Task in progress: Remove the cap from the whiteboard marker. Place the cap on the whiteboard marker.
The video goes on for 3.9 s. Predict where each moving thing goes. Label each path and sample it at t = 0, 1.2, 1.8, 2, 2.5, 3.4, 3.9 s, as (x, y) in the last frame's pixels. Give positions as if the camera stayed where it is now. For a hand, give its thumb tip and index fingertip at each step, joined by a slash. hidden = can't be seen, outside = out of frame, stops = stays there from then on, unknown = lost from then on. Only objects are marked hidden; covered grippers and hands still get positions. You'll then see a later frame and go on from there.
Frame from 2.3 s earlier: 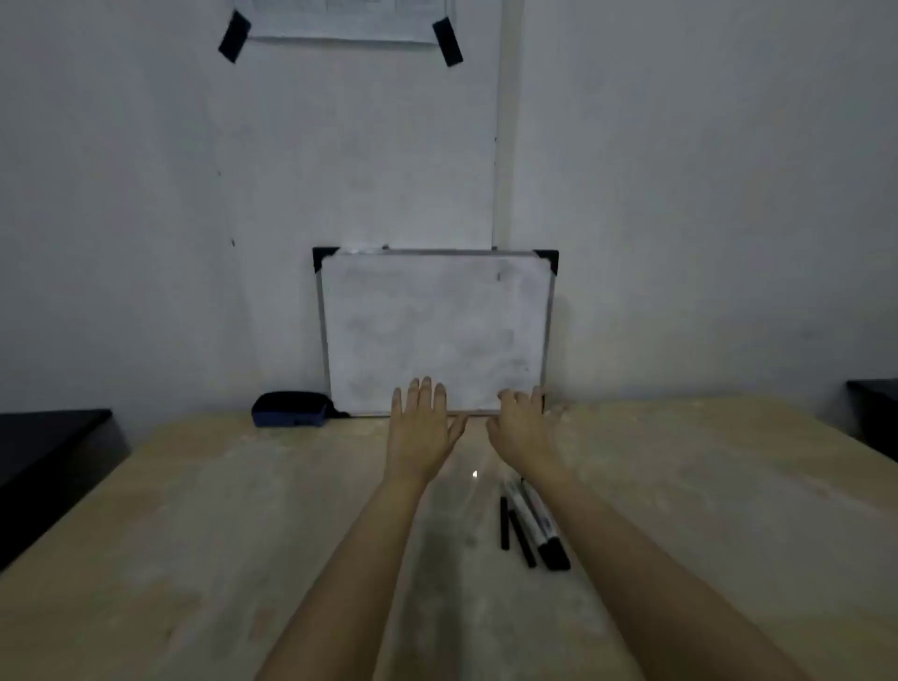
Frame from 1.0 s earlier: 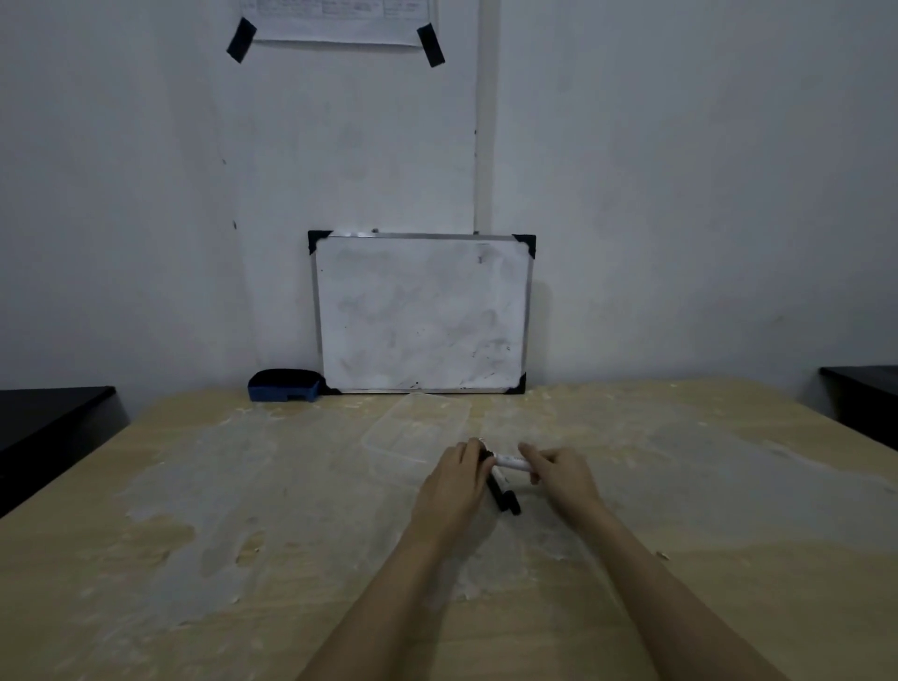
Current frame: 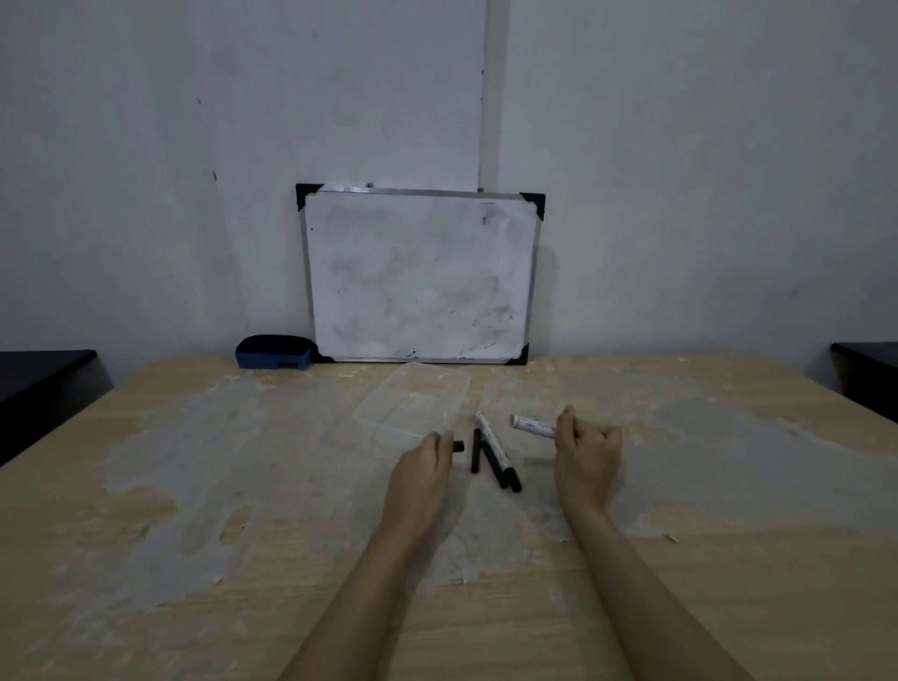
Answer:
white marker with black cap: (544, 430) (504, 417) (547, 439) (541, 438) (544, 438) (549, 440) (543, 426)
black marker end plug: (457, 447) hidden (453, 473) (453, 473) (453, 473) (453, 473) hidden
black ink cartridge: (476, 451) (476, 451) (476, 451) (476, 451) (475, 446) (473, 437) (508, 409)
dark ink cartridge with pale tip: hidden (466, 467) (414, 380) (420, 384) (423, 422) stops
left hand: (449, 429)/(456, 460) (467, 448)/(485, 444) (400, 379)/(398, 382) (412, 376)/(401, 381) (487, 440)/(472, 422) (440, 440)/(440, 421) (504, 428)/(472, 422)
right hand: (565, 410)/(554, 426) (503, 384)/(535, 352) (562, 420)/(595, 427) (557, 421)/(589, 427) (562, 422)/(595, 429) (562, 424)/(586, 427) (565, 419)/(563, 425)

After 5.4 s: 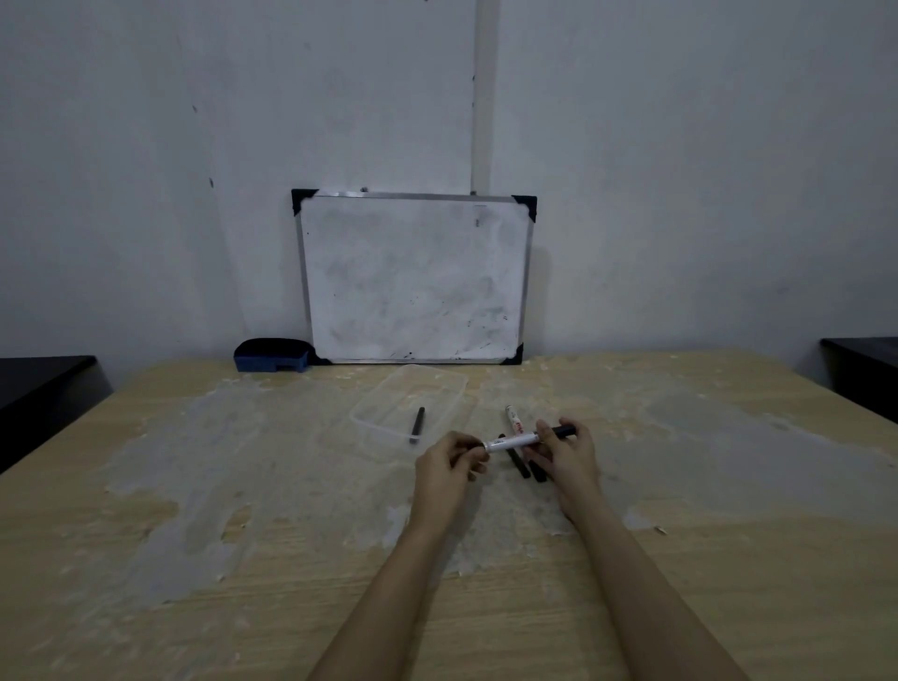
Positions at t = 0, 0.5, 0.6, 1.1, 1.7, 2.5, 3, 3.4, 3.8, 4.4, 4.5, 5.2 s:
white marker with black cap: (526, 440) (518, 443) (511, 431) (472, 424) (479, 430) stops
white marker with red label and black cap: (525, 444) (525, 444) (525, 444) (525, 444) (549, 434) (516, 449) (507, 444) (537, 431) (519, 435) (524, 406) (530, 405) (556, 426)
black marker end plug: (469, 449) (463, 458) (455, 443) (463, 426) (474, 405) stops
white and black marker end plug: hidden hidden hidden hidden hidden (484, 444) (470, 445) (453, 451) (458, 437) (454, 450) (454, 452) (450, 466)
dark ink cartridge with pale tip: hidden hidden hidden hidden hidden hidden hidden hidden hidden (472, 460) (472, 459) (444, 442)
left hand: (473, 451)/(482, 444) (468, 457)/(478, 457) (457, 440)/(468, 439) (450, 444)/(459, 439) (461, 436)/(470, 447) (495, 441)/(493, 440) (468, 426)/(478, 462) (446, 438)/(438, 457) (473, 420)/(475, 447) (473, 441)/(490, 443) (477, 445)/(491, 447) (411, 386)/(395, 395)
right hand: (538, 421)/(552, 413) (530, 424)/(550, 418) (522, 415)/(547, 412) (471, 440)/(470, 426) (557, 427)/(569, 449) (534, 428)/(538, 470) (533, 419)/(538, 457) (559, 413)/(562, 441) (538, 424)/(542, 446) (537, 379)/(566, 353) (549, 377)/(576, 357) (570, 421)/(591, 436)

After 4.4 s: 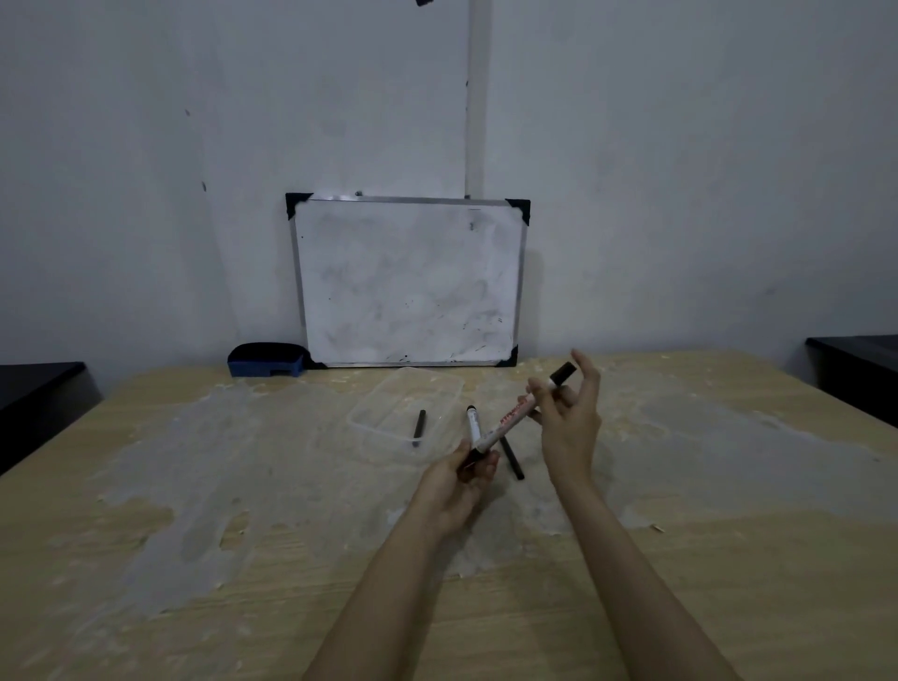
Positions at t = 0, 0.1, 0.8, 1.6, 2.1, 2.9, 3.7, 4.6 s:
white marker with red label and black cap: (525, 407) (530, 407) (552, 429) (566, 436) (586, 436) (541, 418) (539, 442) (517, 447)
black ink cartridge: (512, 458) (512, 458) (512, 458) (524, 451) (502, 436) hidden hidden hidden
dark ink cartridge with pale tip: (470, 462) (470, 462) (441, 444) (411, 426) stops
left hand: (472, 443)/(488, 445) (475, 447)/(490, 449) (409, 389)/(392, 398) (500, 450)/(497, 450) (478, 444)/(477, 424) (465, 460)/(451, 450) (455, 458)/(459, 456) (462, 454)/(467, 445)
right hand: (535, 381)/(563, 355) (546, 379)/(573, 358) (567, 421)/(588, 436) (596, 422)/(613, 431) (624, 427)/(637, 430) (565, 419)/(559, 415) (560, 422)/(570, 418) (526, 429)/(554, 427)

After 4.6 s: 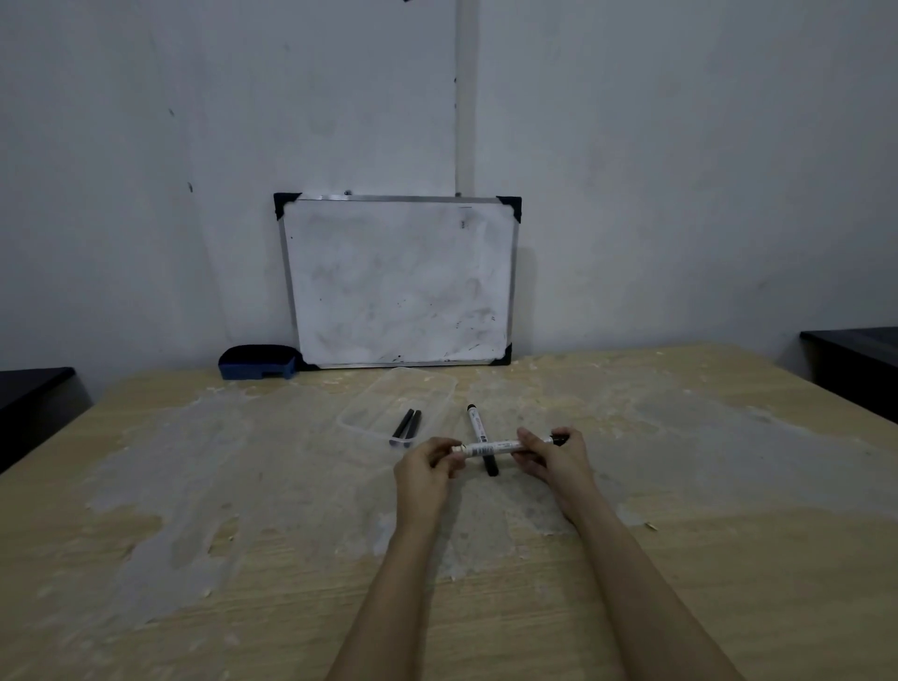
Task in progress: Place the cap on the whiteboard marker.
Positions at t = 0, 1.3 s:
white and black marker end plug: (456, 451) (490, 413)
right hand: (518, 429)/(547, 426) (506, 437)/(498, 433)

